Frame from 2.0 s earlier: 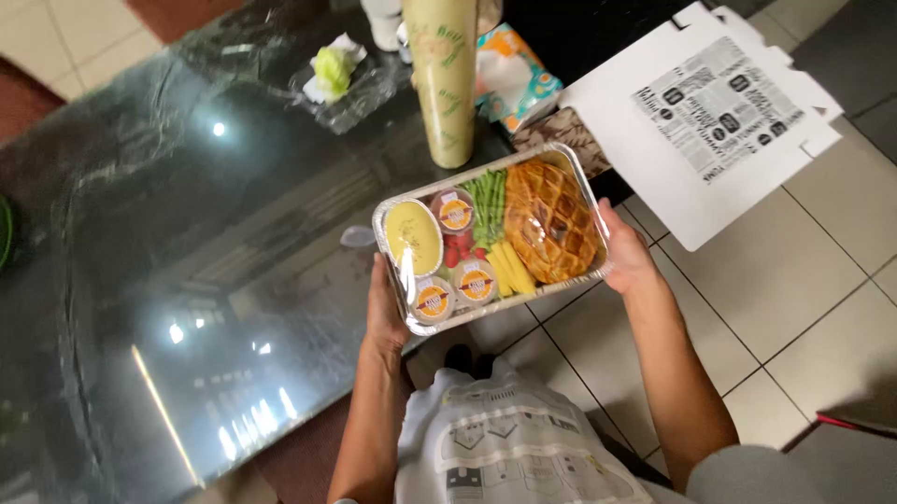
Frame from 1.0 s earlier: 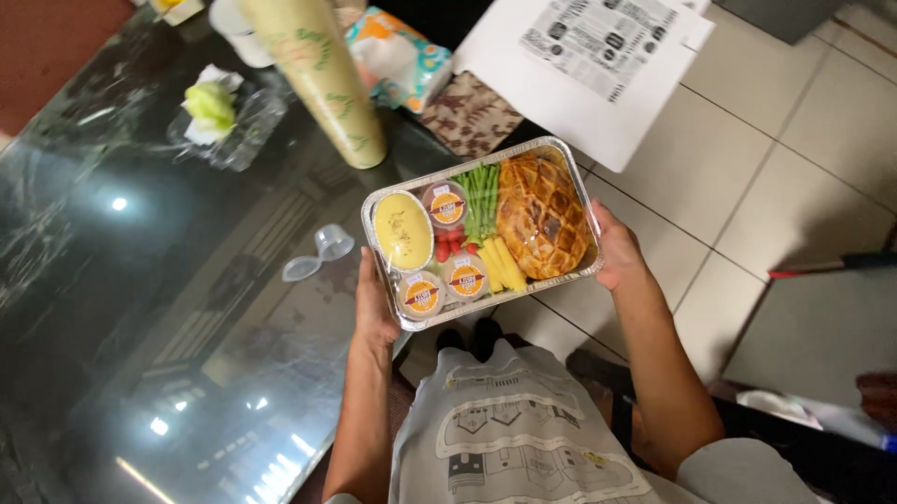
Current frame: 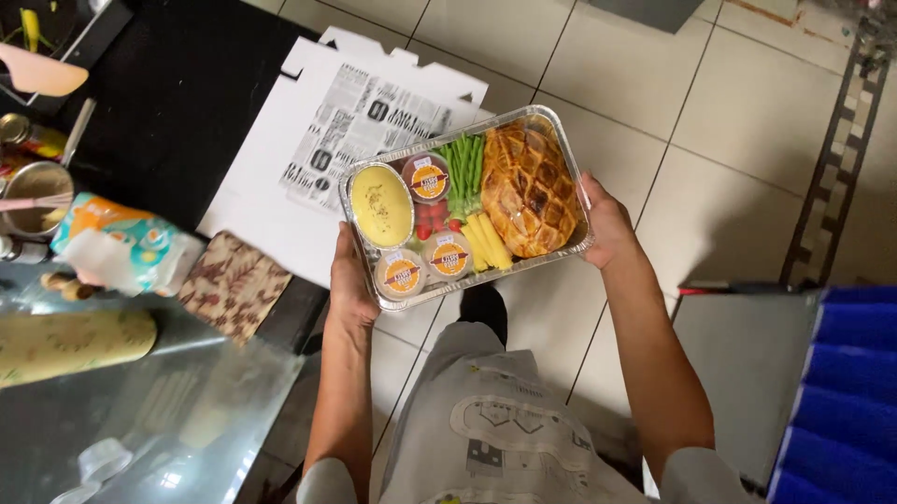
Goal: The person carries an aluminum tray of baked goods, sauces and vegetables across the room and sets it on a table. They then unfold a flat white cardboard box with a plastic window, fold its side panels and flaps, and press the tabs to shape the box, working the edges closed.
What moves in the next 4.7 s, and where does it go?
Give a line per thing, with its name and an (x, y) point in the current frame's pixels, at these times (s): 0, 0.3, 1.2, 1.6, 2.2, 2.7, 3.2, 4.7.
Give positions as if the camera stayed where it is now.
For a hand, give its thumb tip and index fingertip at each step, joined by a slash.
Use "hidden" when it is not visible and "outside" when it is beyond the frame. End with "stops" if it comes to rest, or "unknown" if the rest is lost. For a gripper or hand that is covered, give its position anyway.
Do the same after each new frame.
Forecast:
aluminum tray of food: (465, 207) (478, 160) (403, 126) (396, 147) (432, 112) (393, 122) (292, 161) (245, 252)
left hand: (343, 227)/(378, 214) (359, 183)/(390, 173) (314, 193)/(341, 174) (300, 197)/(330, 180) (327, 138)/(360, 130) (299, 170)/(324, 157) (238, 254)/(256, 237) (204, 348)/(212, 327)
right hand: (588, 175)/(563, 178) (596, 117)/(568, 128) (476, 44)/(458, 63) (480, 77)/(464, 95) (531, 60)/(510, 74) (477, 56)/(458, 73) (327, 69)/(326, 94) (271, 166)/(274, 184)

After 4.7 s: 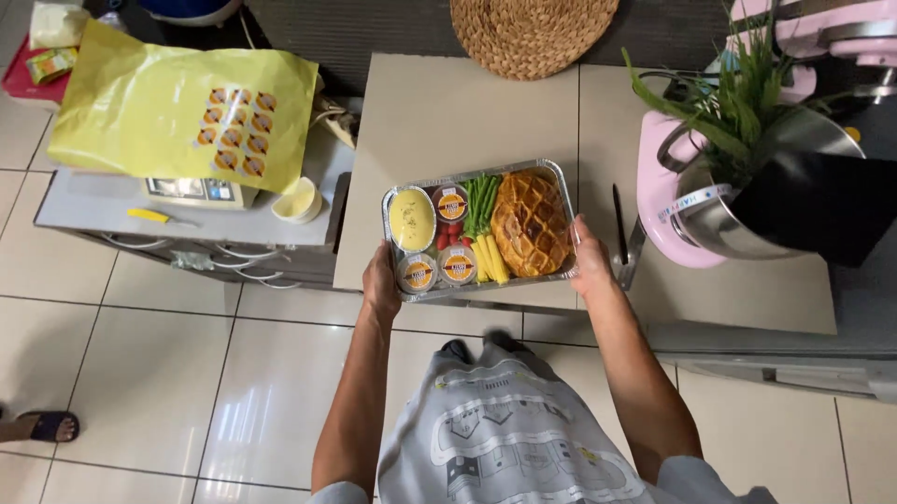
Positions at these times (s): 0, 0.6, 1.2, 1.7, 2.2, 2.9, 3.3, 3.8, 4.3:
aluminum tray of food: (481, 231) (454, 180) (462, 155) (553, 176) (606, 216) (604, 179) (603, 152) (615, 211) (620, 145)
left hand: (380, 243)/(402, 234) (366, 190)/(386, 184) (370, 180)/(382, 167) (439, 189)/(436, 178) (672, 203)/(671, 205) (651, 156)/(651, 151) (646, 123)/(644, 124) (604, 146)/(602, 148) (516, 173)/(514, 178)
right hand: (582, 216)/(563, 220) (553, 176)/(530, 180) (548, 214)/(525, 214) (532, 250)/(497, 226) (500, 241)/(489, 233) (516, 219)/(499, 221) (520, 197)/(505, 202) (588, 310)/(577, 316) (686, 154)/(693, 162)

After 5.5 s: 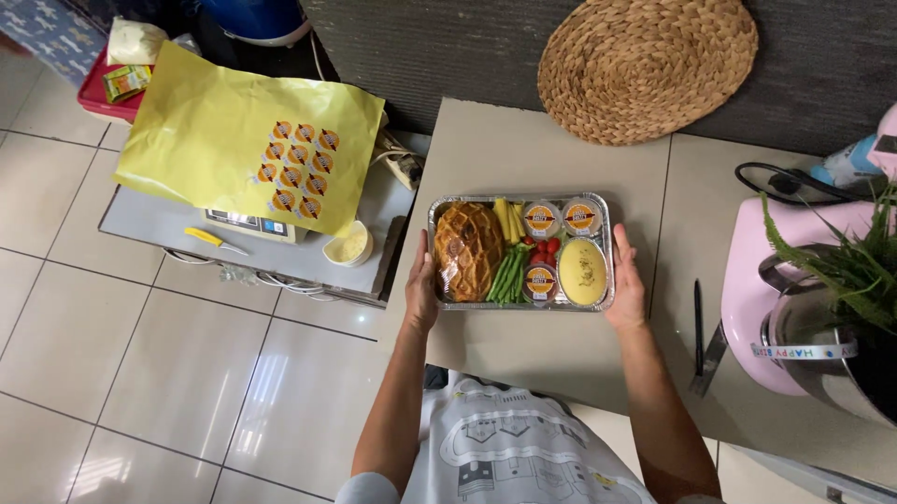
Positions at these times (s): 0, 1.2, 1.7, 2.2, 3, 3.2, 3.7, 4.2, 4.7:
aluminum tray of food: (520, 252) (537, 213) (509, 202) (509, 202) (533, 205) (535, 227) (559, 266) (557, 245) (571, 198)
left hand: (427, 253)/(425, 233) (445, 196)/(455, 184) (385, 181)/(384, 169) (259, 138)/(259, 111) (436, 187)/(450, 174) (444, 192)/(460, 181) (477, 211)/(495, 204) (475, 191)/(490, 184) (469, 208)/(467, 203)
right hand: (635, 250)/(616, 225) (657, 240)/(643, 219) (640, 216)/(625, 198) (620, 223)/(605, 207) (652, 220)/(635, 199) (652, 259)/(642, 235) (666, 326)/(661, 300) (657, 323)/(654, 296) (617, 291)/(624, 282)

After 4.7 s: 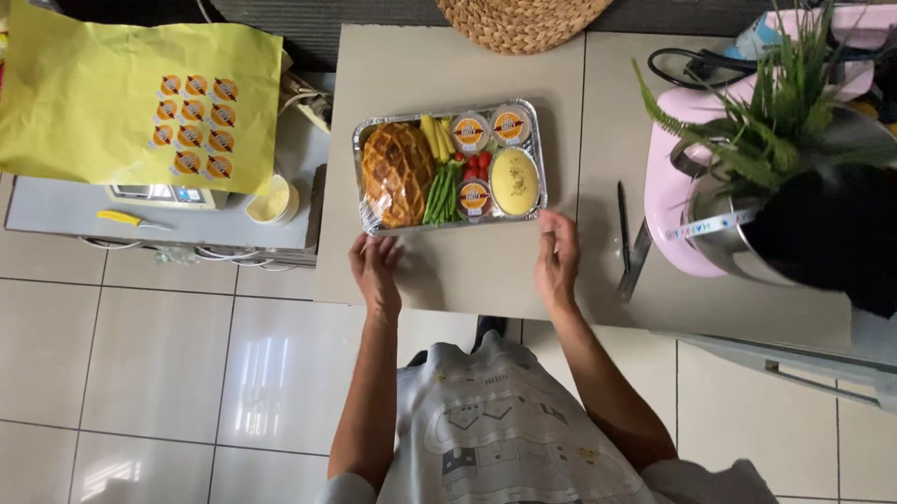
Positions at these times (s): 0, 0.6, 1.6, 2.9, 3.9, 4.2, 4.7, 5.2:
left hand: (366, 241)/(361, 232) (322, 272)/(291, 264) (336, 392)/(327, 375) outside outside outside outside outside
right hand: (547, 226)/(546, 210) (402, 221)/(398, 186) (394, 327)/(381, 294) outside (714, 426)/(699, 390) outside/(816, 479) outside outside/(640, 492)

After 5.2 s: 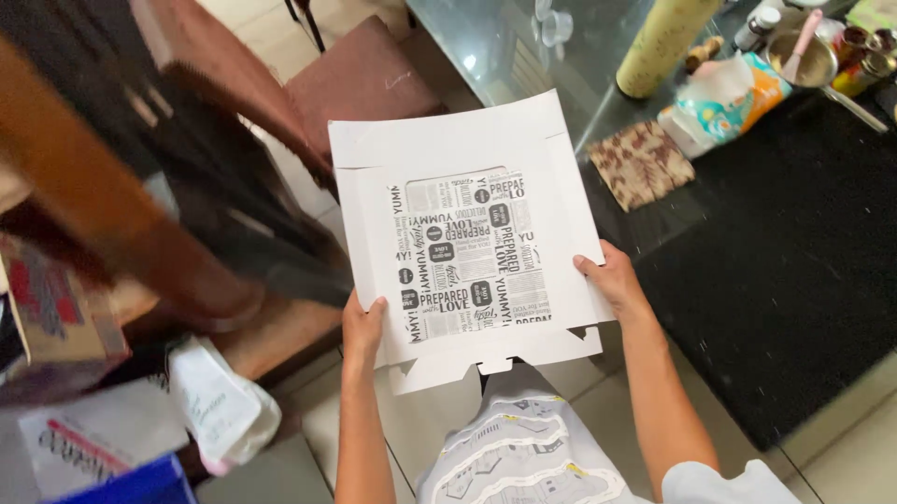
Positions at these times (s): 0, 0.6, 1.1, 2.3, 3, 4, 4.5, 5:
flat white cardboard box: (465, 241) (412, 73) outside outside outside stops
newsprint-patterned paper sheet: (469, 256) (399, 40) outside outside outside outside stops
left hand: (381, 299)/(375, 277) (338, 107)/(337, 95) outside outside outside outside outside outside
right hand: (575, 258)/(576, 248) (494, 116)/(499, 110) (480, 60)/(490, 61) (457, 5)/outside (460, 10)/(480, 3) outside outside outside

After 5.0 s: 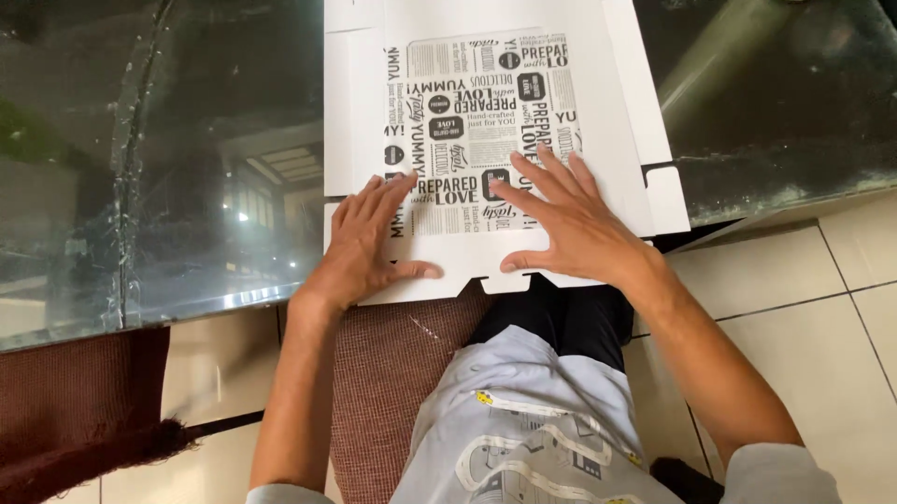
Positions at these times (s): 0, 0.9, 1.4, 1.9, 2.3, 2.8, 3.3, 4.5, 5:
flat white cardboard box: (493, 123) (488, 147) (488, 160) (492, 144) (465, 108) (457, 167) stops
newsprint-patterned paper sheet: (481, 136) (481, 148) (481, 158) (479, 137) (452, 98) (451, 124) (451, 111) (478, 139) (553, 38)
left hand: (439, 281)/(409, 174) (414, 250)/(417, 223) (390, 250)/(403, 209) (369, 216)/(347, 178) (337, 126)/(330, 126) (315, 109)/(318, 108) (377, 143)/(375, 121) (329, 150)/(303, 103) (373, 200)/(346, 143)
right hand: (505, 269)/(495, 186) (519, 237)/(515, 231) (534, 235)/(516, 206) (534, 218)/(518, 196) (524, 155)/(500, 140) (533, 177)/(501, 150) (531, 179)/(503, 138) (581, 118)/(584, 95) (625, 86)/(610, 79)

